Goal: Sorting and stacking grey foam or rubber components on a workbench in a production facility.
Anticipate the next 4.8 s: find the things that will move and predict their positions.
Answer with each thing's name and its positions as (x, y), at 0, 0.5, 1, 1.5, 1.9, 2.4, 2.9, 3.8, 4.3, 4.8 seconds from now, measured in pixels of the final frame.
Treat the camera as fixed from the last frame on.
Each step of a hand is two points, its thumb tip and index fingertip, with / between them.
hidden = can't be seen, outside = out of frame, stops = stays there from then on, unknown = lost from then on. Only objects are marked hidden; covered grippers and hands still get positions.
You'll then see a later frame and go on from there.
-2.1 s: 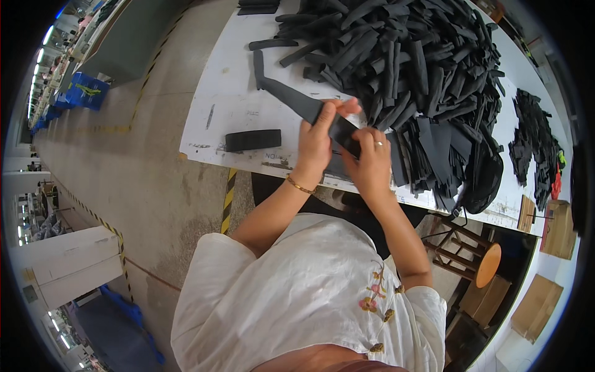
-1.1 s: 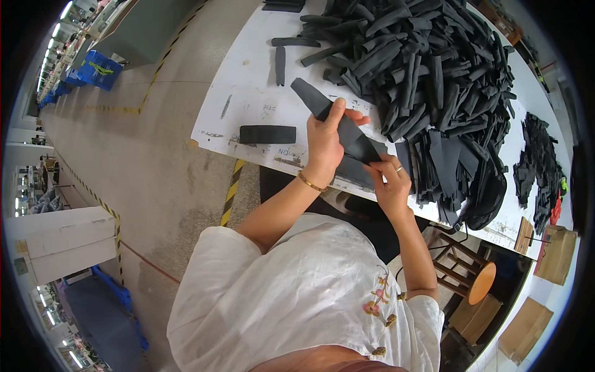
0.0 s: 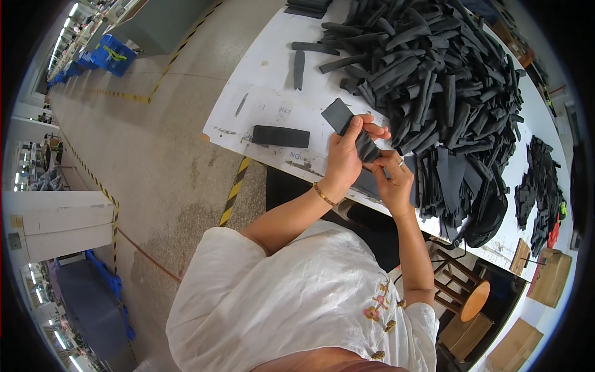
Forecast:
grey fabric sleeve: (351, 129) (351, 130) (348, 123) (350, 123) (365, 124) (369, 123) (366, 127) (368, 128) (373, 125) (369, 133)
left hand: (355, 117)/(371, 121) (357, 118)/(370, 120) (340, 103)/(359, 100) (344, 100)/(360, 99) (356, 127)/(360, 129) (366, 145)/(365, 150) (361, 130)/(360, 137) (358, 136)/(357, 142) (363, 153)/(362, 158) (357, 139)/(359, 144)
right hand: (369, 165)/(377, 162) (371, 164)/(376, 161) (397, 152)/(398, 152) (371, 147)/(369, 147) (382, 158)/(384, 145) (385, 149)/(379, 148) (375, 155)/(370, 155) (378, 152)/(372, 151) (380, 151)/(374, 150) (384, 150)/(379, 152)

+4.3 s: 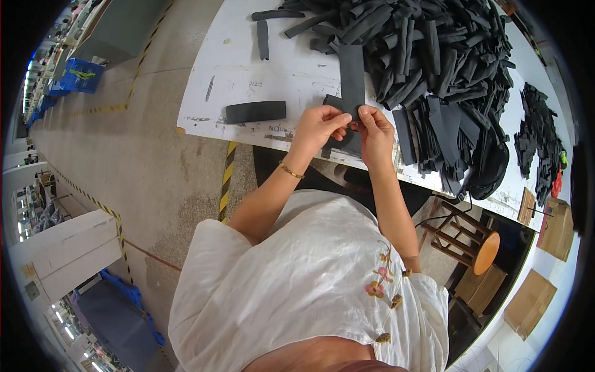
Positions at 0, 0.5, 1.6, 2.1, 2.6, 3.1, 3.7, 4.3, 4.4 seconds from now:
grey fabric sleeve: (352, 82) (349, 91) (353, 117) (353, 117) (353, 117) hidden hidden hidden hidden
grey fabric sleeve: (263, 40) (263, 40) (260, 43) (276, 43) (304, 80) (313, 84) (327, 82) (292, 81) (305, 81)
flat black foam strip: hidden hidden (434, 116) (435, 119) (403, 134) (353, 115) (367, 105) (349, 114) (355, 114)
left hand: (346, 113)/(346, 119) (337, 100)/(341, 104) (264, 36)/(249, 41) (273, 52)/(275, 52) (304, 72)/(293, 66) (312, 80)/(311, 76) (338, 89)/(340, 81) (331, 80)/(347, 82) (342, 85)/(358, 87)
right hand: (364, 109)/(358, 108) (369, 107)/(364, 110) (435, 131)/(441, 130) (435, 142)/(438, 142) (400, 143)/(411, 129) (351, 130)/(362, 109) (363, 115)/(369, 99) (359, 132)/(366, 118) (354, 130)/(362, 116)

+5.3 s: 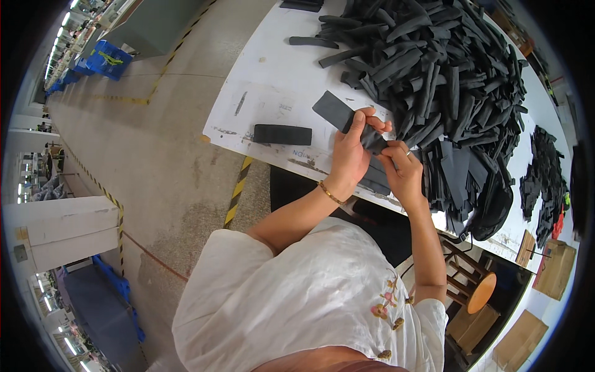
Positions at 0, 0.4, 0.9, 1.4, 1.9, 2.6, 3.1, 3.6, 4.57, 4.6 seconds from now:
grey fabric sleeve: (348, 121) (346, 121) (345, 117) (362, 131) (367, 172) (364, 179) (363, 176) (370, 176) stops
left hand: (358, 111)/(373, 113) (356, 113)/(372, 114) (349, 106)/(365, 103) (332, 102)/(343, 99) (353, 156)/(349, 153) (347, 166)/(342, 159) (350, 161)/(345, 153) (362, 188)/(368, 182) (363, 185)/(368, 160) (363, 185)/(367, 160)
right hand: (380, 155)/(385, 152) (378, 155)/(382, 153) (372, 143)/(376, 143) (388, 144)/(390, 145) (390, 175)/(394, 176) (391, 181)/(392, 188) (382, 175)/(386, 164) (369, 150)/(363, 137) (369, 161)/(380, 138) (372, 160)/(384, 138)

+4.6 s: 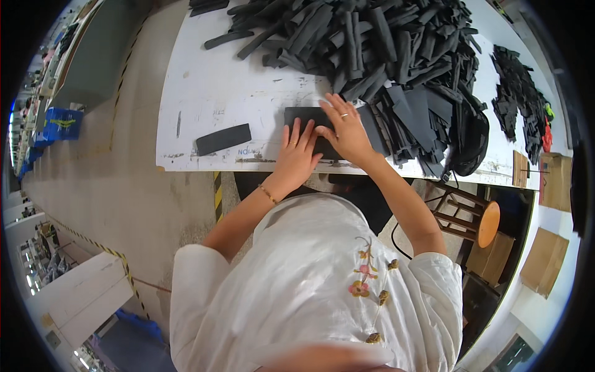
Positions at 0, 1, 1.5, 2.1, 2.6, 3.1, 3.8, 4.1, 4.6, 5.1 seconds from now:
grey fabric sleeve: hidden (329, 73) (293, 88) (292, 88) (297, 92) (285, 85) (271, 91) (276, 91) (281, 99) (283, 97)
flat black foam strip: hidden (387, 114) (347, 118) (340, 118) (336, 104) (332, 97) (321, 112) (322, 117) (327, 117) hidden
left hand: (320, 156)/(316, 131) (329, 72)/(329, 75) (297, 83)/(298, 82) (297, 83)/(299, 82) (302, 88)/(305, 85) (297, 85)/(302, 79) (309, 86)/(315, 79) (307, 88)/(323, 91) (297, 86)/(314, 86) (292, 84)/(310, 80)
right hand: (319, 129)/(324, 102) (389, 126)/(393, 99) (346, 135)/(350, 104) (339, 135)/(347, 116) (350, 113)/(351, 107) (346, 107)/(348, 98) (320, 120)/(325, 102) (323, 125)/(323, 113) (331, 127)/(333, 122) (330, 120)/(329, 115)

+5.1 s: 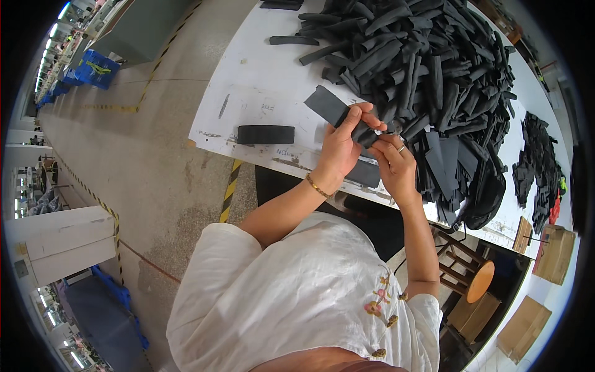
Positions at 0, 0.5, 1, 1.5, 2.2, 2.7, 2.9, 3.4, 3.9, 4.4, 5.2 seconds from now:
grey fabric sleeve: (340, 115) (336, 114) (330, 104) (350, 129) (350, 135) (359, 142) (360, 138) (350, 124) (355, 169) stops
flat black foam strip: hidden hidden hidden hidden hidden hidden hidden hidden hidden (433, 153) (405, 153)
left hand: (353, 106)/(368, 108) (351, 109)/(366, 108) (329, 88)/(348, 82) (321, 103)/(328, 101) (329, 109)/(333, 110) (342, 114)/(345, 116) (346, 112)/(346, 113) (333, 96)/(335, 98) (338, 151)/(332, 147) (400, 87)/(395, 86) (363, 100)/(360, 98)
right hand: (374, 149)/(375, 144) (369, 147)/(370, 142) (389, 139)/(388, 139) (376, 143)/(380, 141) (375, 153)/(380, 147) (381, 168)/(379, 155) (373, 158)/(377, 146) (377, 153)/(383, 133) (377, 169)/(382, 168) (434, 178)/(440, 168) (399, 171)/(411, 163)

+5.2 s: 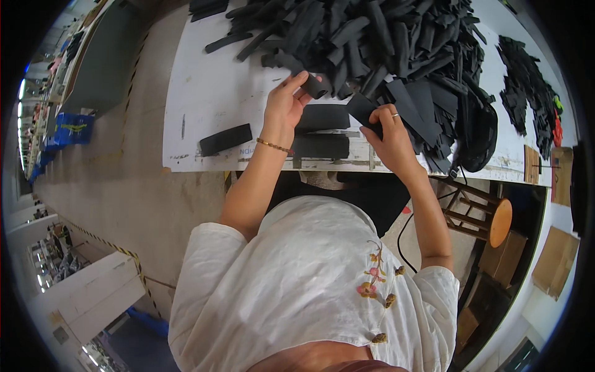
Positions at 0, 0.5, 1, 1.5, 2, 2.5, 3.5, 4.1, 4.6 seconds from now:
grey fabric sleeve: (303, 76) (289, 89) (272, 82) (259, 92) (274, 99) (276, 102) (267, 95) (290, 108) (320, 118)
flat black foam strip: (365, 113) (327, 107) (321, 107) (316, 115) (319, 117) hidden hidden hidden hidden
left hand: (303, 73)/(302, 73) (293, 86)/(294, 81) (309, 90)/(305, 79) (287, 87)/(303, 82) (295, 94)/(308, 90) (279, 90)/(298, 84) (260, 81)/(280, 70) (254, 88)/(263, 80) (297, 99)/(293, 97)
right hand: (365, 133)/(375, 120) (342, 119)/(339, 105) (323, 117)/(320, 92) (329, 132)/(330, 120) (323, 128)/(324, 123) (323, 122)/(324, 120) (306, 106)/(314, 106) (326, 108)/(329, 107) (350, 112)/(359, 108)

